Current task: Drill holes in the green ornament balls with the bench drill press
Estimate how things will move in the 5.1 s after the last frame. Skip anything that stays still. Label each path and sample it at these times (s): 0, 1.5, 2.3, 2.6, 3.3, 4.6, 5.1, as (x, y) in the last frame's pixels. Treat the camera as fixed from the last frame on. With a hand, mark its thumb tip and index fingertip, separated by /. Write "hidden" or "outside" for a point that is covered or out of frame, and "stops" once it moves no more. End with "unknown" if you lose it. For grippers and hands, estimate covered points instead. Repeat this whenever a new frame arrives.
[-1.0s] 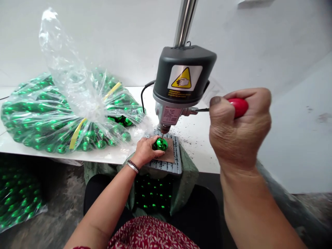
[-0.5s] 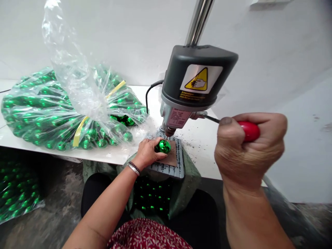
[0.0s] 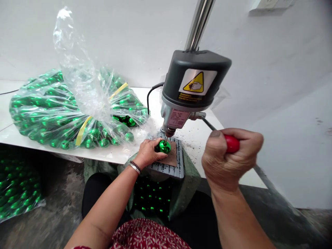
drill press lever with red knob: (230, 143) (249, 95) (249, 95) (249, 95) (248, 96) (244, 96) (241, 95)
green ornament ball: hidden hidden hidden (130, 123) (149, 148) (159, 142) (159, 141)
left hand: (165, 155)/(164, 143) (128, 128)/(131, 129) (127, 123)/(120, 117) (133, 130)/(133, 117) (154, 153)/(149, 141) (163, 148)/(160, 137) (162, 146)/(161, 138)
right hand: (213, 133)/(217, 137) (226, 87)/(238, 92) (230, 86)/(238, 94) (228, 88)/(239, 93) (229, 87)/(234, 94) (228, 84)/(227, 94) (222, 84)/(228, 91)

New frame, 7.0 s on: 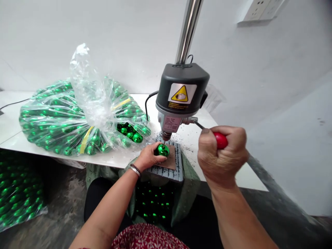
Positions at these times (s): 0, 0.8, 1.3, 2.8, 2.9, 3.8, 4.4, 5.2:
drill press lever with red knob: (219, 140) (228, 114) (230, 104) (226, 108) (226, 108) (227, 119) (219, 138) (214, 147)
green ornament ball: (163, 151) (162, 150) (159, 189) hidden hidden hidden hidden hidden
green ornament ball: hidden hidden hidden (155, 146) (156, 146) (162, 150) (162, 150) (162, 163)
left hand: (165, 159)/(164, 145) (165, 159)/(165, 148) (148, 147)/(151, 143) (159, 150)/(156, 140) (160, 150)/(156, 140) (164, 158)/(163, 144) (164, 158)/(163, 144) unknown
right hand: (206, 129)/(209, 136) (210, 107)/(213, 113) (211, 98)/(217, 102) (211, 98)/(211, 105) (212, 97)/(211, 105) (210, 109)/(214, 115) (209, 130)/(210, 137) (201, 136)/(205, 139)

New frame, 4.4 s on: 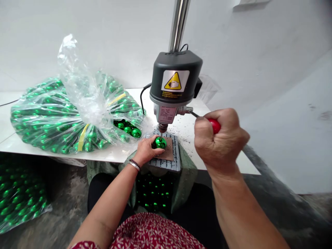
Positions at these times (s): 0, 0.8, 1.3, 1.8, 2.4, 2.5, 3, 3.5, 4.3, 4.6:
drill press lever with red knob: (213, 126) (208, 135) (224, 94) (222, 97) (221, 99) (221, 99) (218, 99) (216, 99) (219, 101) (220, 114)
green ornament ball: (160, 143) (160, 155) (160, 165) hidden hidden hidden hidden hidden hidden hidden
green ornament ball: (136, 133) (136, 133) (136, 133) (138, 134) (144, 140) (144, 140) (154, 140) (155, 140) (159, 142) (160, 143)
right hand: (203, 118)/(204, 125) (196, 125)/(200, 128) (204, 90)/(213, 95) (203, 92)/(213, 96) (205, 91)/(208, 97) (204, 91)/(207, 96) (206, 89)/(204, 96) (203, 88)/(205, 94) (204, 92)/(204, 99) (203, 106)/(207, 112)

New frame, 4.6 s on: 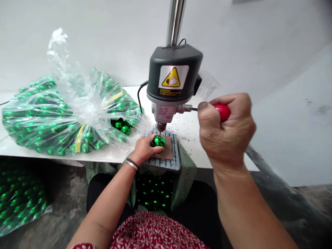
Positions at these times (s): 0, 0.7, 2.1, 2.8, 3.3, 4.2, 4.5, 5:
drill press lever with red knob: (221, 112) (215, 127) (227, 88) (224, 88) (222, 89) (221, 112) (221, 114) (214, 126)
green ornament ball: hidden hidden hidden (147, 143) (159, 141) stops
left hand: (161, 148)/(158, 137) (163, 149)/(158, 137) (127, 130)/(128, 126) (146, 140)/(148, 137) (157, 143)/(156, 137) (161, 148)/(159, 136) stops
right hand: (203, 104)/(208, 110) (203, 118)/(206, 122) (205, 84)/(216, 87) (204, 82)/(216, 87) (205, 79)/(210, 86) (203, 104)/(211, 108) (204, 108)/(211, 112) (200, 116)/(205, 121)

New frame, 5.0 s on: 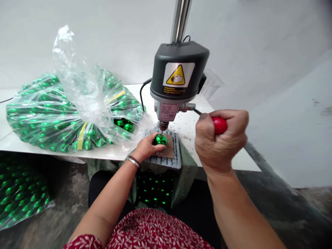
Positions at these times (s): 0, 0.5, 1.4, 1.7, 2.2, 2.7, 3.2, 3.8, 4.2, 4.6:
drill press lever with red knob: (218, 125) (212, 133) (230, 89) (228, 92) (228, 93) (226, 94) stops
green ornament ball: (160, 141) (159, 141) (155, 199) hidden hidden hidden hidden hidden hidden hidden
green ornament ball: hidden hidden hidden hidden (144, 141) (151, 144) (153, 140) (152, 138) (155, 138) (157, 137)
left hand: (163, 147)/(162, 136) (164, 147)/(162, 139) (136, 131)/(139, 128) (133, 130)/(128, 127) (142, 143)/(145, 134) (153, 146)/(154, 137) (154, 148)/(155, 134) (155, 144)/(153, 133) (158, 141)/(156, 133) (161, 141)/(159, 132)
right hand: (204, 114)/(209, 119) (197, 124)/(202, 128) (207, 82)/(219, 88) (209, 83)/(215, 89) (208, 81)/(216, 89) (207, 85)/(214, 91) (206, 86)/(215, 92) (209, 82)/(214, 90) stops

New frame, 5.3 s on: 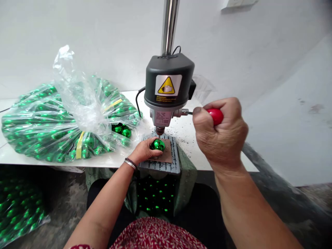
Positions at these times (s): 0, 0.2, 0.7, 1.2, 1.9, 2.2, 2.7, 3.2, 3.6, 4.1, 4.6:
drill press lever with red knob: (214, 116) (214, 118) (209, 129) (201, 142) (218, 85) (218, 85) (215, 86) (216, 85) (215, 87) stops
green ornament ball: (158, 145) (158, 146) (158, 145) (158, 146) (157, 190) hidden hidden hidden hidden hidden hidden
green ornament ball: hidden hidden hidden hidden hidden hidden (134, 135) (144, 146) (148, 145) (148, 149) (149, 142)
left hand: (161, 153)/(161, 140) (162, 153)/(161, 141) (162, 153)/(161, 143) (161, 153)/(161, 143) (158, 174)/(160, 156) (126, 132)/(126, 130) (137, 141)/(136, 129) (142, 146)/(143, 144) (151, 149)/(149, 138) (151, 154)/(152, 142) (154, 145)/(149, 137)
right hand: (197, 106)/(204, 114) (197, 112)/(204, 119) (194, 119)/(201, 125) (191, 132)/(193, 136) (198, 83)/(208, 86) (198, 81)/(205, 86) (195, 83)/(207, 87) (197, 80)/(206, 87) (195, 81)/(204, 88) stops

